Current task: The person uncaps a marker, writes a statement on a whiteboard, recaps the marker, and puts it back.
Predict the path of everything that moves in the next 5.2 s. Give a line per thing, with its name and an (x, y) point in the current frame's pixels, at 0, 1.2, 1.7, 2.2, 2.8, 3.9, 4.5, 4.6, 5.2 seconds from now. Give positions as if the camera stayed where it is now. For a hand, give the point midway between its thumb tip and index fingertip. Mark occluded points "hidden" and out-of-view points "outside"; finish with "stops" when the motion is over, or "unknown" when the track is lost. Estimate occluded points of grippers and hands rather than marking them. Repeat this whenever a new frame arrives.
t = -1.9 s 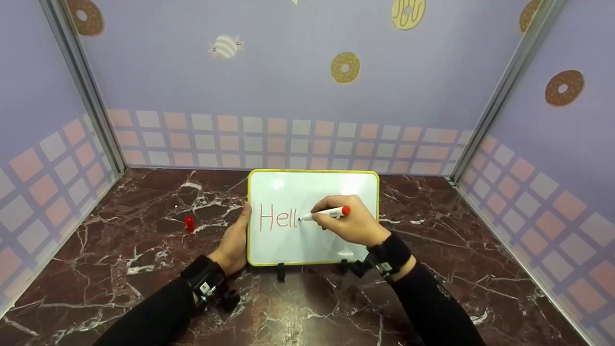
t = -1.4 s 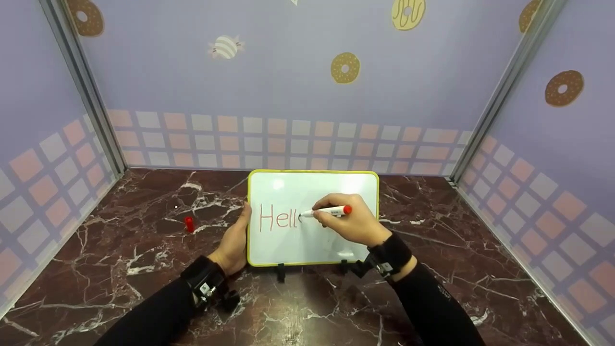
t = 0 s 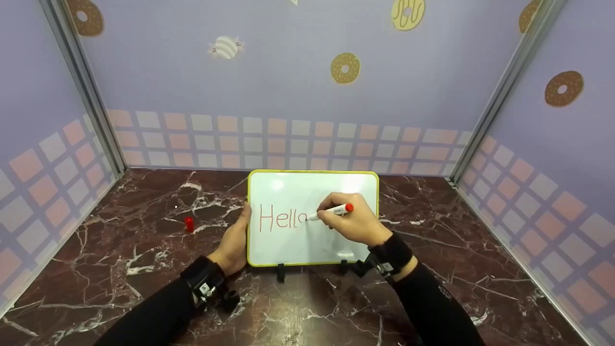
white marker with red end: (332, 212) (327, 214) (332, 208) (334, 205) (340, 206) (348, 209) (345, 212) stops
right hand: (316, 210) (310, 211) (314, 205) (318, 202) (323, 202) (333, 205) (329, 210) stops

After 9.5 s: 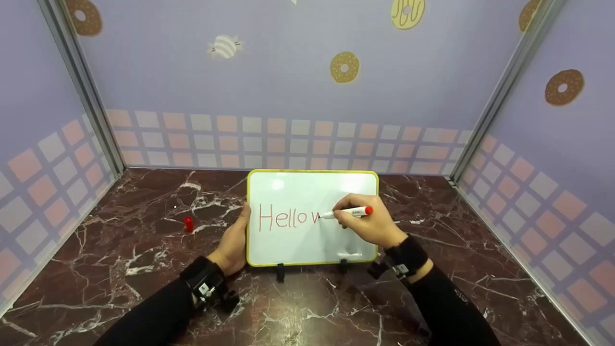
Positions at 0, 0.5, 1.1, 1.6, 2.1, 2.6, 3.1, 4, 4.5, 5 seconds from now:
white marker with red end: (347, 213) (347, 216) (347, 216) (348, 213) (351, 209) (351, 209) (353, 208) (359, 215) stops

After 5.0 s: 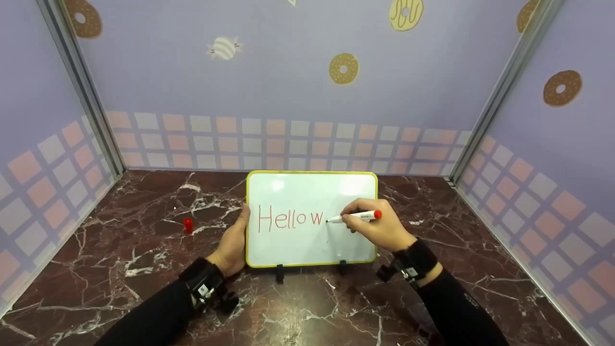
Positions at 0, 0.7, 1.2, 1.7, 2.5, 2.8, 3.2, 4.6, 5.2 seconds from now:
white marker with red end: (356, 217) (355, 215) (359, 212) (361, 213) (358, 216) (356, 217) (355, 217) (367, 211) (367, 213)
right hand: (339, 215) (338, 211) (342, 208) (345, 209) (341, 214) (340, 214) (338, 214) (351, 207) (352, 210)

